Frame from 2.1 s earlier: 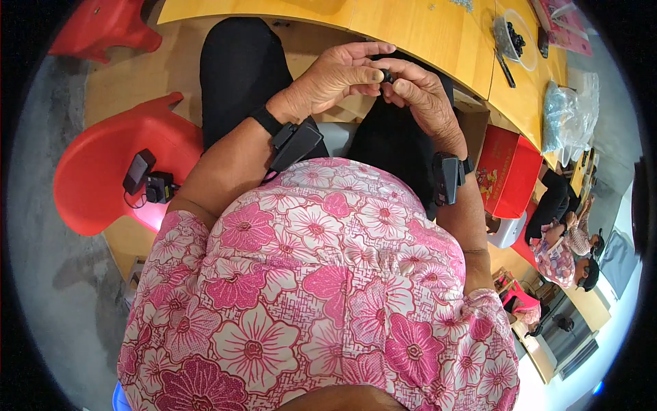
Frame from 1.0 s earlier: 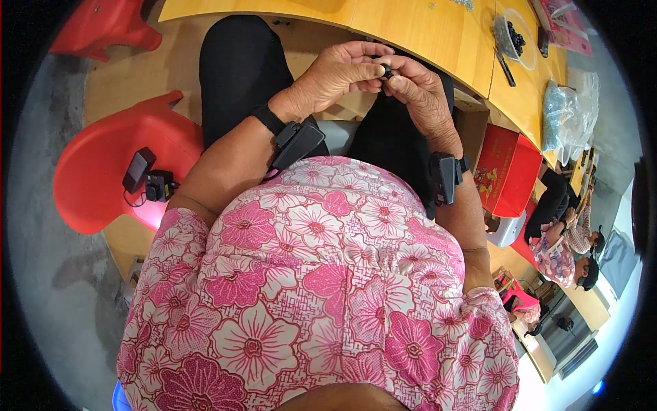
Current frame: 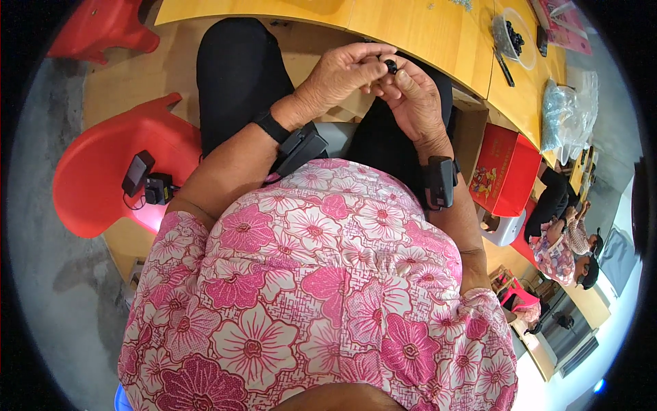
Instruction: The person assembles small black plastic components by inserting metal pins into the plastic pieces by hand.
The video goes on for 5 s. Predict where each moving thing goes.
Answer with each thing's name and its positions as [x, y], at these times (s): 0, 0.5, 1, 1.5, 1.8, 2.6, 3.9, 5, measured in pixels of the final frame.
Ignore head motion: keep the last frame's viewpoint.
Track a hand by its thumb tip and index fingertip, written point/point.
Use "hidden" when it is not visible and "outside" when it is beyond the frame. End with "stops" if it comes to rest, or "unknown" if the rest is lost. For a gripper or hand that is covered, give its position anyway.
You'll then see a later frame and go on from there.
small black plastic component: [391, 67] [385, 69] [382, 70] [387, 70] [389, 71] [381, 75] [376, 74] [382, 72]
left hand: [385, 76]/[393, 55] [374, 65]/[386, 57] [372, 66]/[386, 59] [383, 78]/[395, 60] [387, 88]/[398, 59] [373, 70]/[386, 58] [363, 70]/[371, 68] [369, 73]/[373, 68]
right hand: [402, 71]/[382, 59] [389, 75]/[377, 64] [387, 77]/[376, 65] [395, 76]/[381, 64] [401, 77]/[382, 64] [383, 83]/[375, 70] [386, 71]/[380, 65] [391, 74]/[386, 62]

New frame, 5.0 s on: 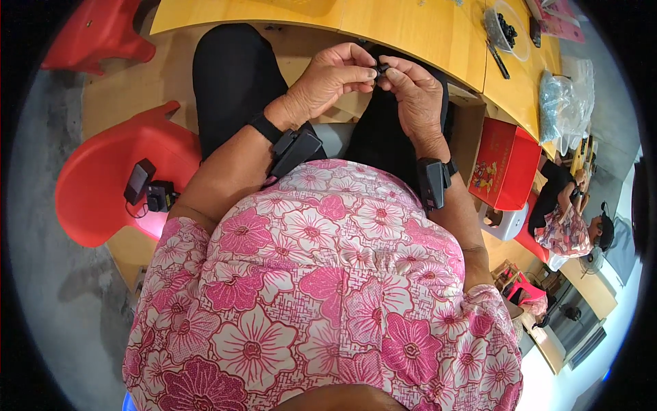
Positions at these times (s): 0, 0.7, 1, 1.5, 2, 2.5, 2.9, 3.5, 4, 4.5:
right hand: [390, 72]/[384, 60] [388, 73]/[384, 63] [388, 74]/[383, 63] [388, 72]/[382, 61] [388, 70]/[387, 56] [386, 70]/[387, 57] [381, 73]/[382, 60] [373, 76]/[379, 60] [370, 78]/[375, 60] [368, 80]/[371, 60]

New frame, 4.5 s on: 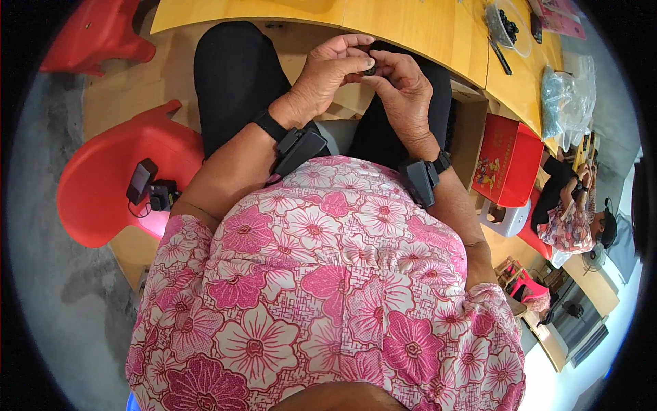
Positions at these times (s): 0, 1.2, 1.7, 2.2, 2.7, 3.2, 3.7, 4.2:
small black plastic component: [372, 68] [374, 63] [382, 65] [381, 67] [461, 43] hidden hidden hidden
left hand: [367, 60]/[371, 44] [365, 62]/[373, 50] [385, 89]/[391, 57] [386, 89]/[389, 56] [371, 81]/[377, 49] [383, 80]/[392, 62] [387, 83]/[397, 66] [372, 61]/[382, 58]
right hand: [371, 77]/[373, 57] [370, 75]/[376, 54] [379, 74]/[385, 55] [379, 73]/[380, 58] [453, 45]/[462, 38] outside outside outside

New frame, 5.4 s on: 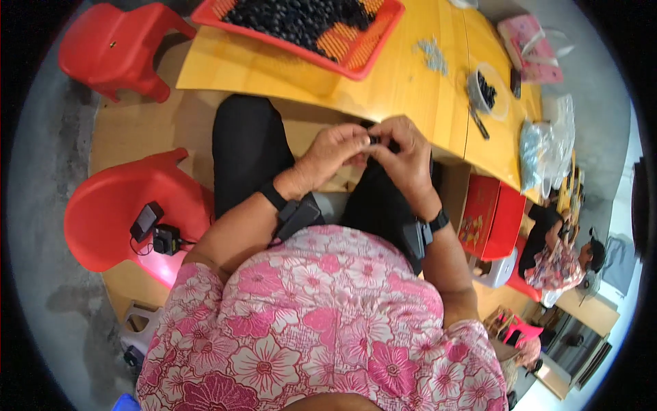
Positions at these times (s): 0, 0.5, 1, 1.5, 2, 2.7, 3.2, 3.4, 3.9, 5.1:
small metal pin: hidden hidden hidden hidden [412, 100] [370, 128] [372, 128] [374, 138] hidden hidden
right hand: [370, 146]/[376, 131] [425, 55]/[426, 51] [412, 80]/[416, 79] [420, 81]/[418, 72] [414, 100]/[408, 93] [378, 127]/[373, 120] [377, 132]/[375, 124] [398, 113]/[395, 109] [378, 20]/[367, 16] [361, 32]/[353, 24]

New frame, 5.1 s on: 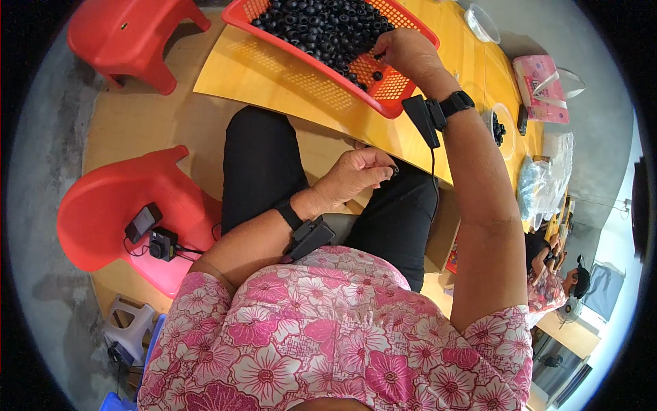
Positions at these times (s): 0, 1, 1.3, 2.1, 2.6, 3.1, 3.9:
black plastic ring piece: [394, 171] [387, 168] [389, 180] [402, 219] [402, 215] [398, 213] [396, 210]
black plastic insert piece: [378, 57] [418, 160] [421, 190] [424, 221] [413, 219] [412, 210] [409, 207]
left hand: [389, 172]/[394, 169] [381, 169]/[385, 166] [382, 180]/[387, 175] [393, 219]/[402, 214] [392, 214]/[400, 211] [388, 214]/[399, 206] [386, 212]/[398, 206]
right hand: [386, 57]/[380, 48] [428, 163]/[419, 154] [433, 194]/[418, 184] [432, 228]/[425, 210] [422, 225]/[416, 212] [422, 215]/[414, 203] [414, 214]/[409, 201]

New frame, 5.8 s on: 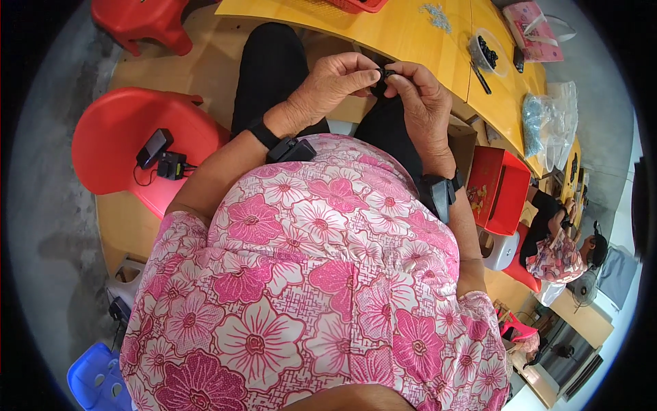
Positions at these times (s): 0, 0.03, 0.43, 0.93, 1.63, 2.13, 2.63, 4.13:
right hand: [393, 79]/[390, 72] [393, 79]/[391, 72] [394, 80]/[393, 72] [388, 80]/[389, 72] [377, 83]/[390, 60] [381, 81]/[388, 61] [379, 85]/[382, 62] [385, 77]/[383, 69]

